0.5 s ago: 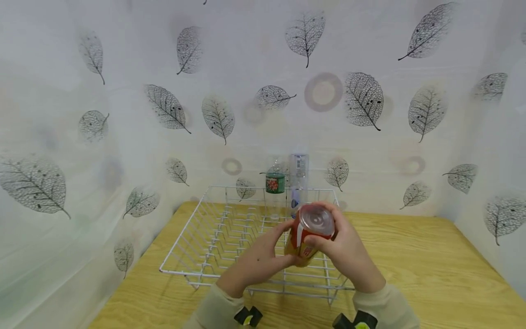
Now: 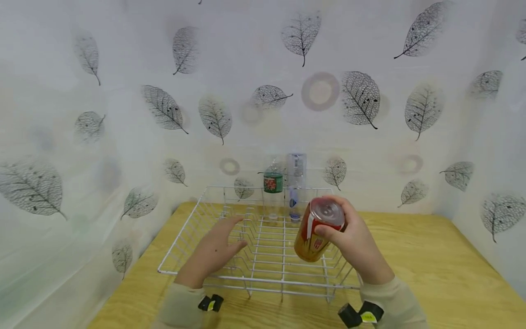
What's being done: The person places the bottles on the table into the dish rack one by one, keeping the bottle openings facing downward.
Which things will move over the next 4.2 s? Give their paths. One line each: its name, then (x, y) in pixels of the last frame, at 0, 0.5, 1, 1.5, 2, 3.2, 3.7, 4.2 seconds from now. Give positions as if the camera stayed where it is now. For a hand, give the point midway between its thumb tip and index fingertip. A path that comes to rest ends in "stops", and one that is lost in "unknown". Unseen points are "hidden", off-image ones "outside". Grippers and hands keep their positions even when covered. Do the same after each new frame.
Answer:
red and yellow labeled plastic bottle: (318, 229) (317, 231) (316, 233) (317, 225) (321, 188) (318, 192) stops
left hand: (245, 229) (200, 226) (186, 229) stops
right hand: (318, 211) (316, 213) (315, 213) (319, 205) (323, 167) (320, 170) (313, 175) (321, 169)

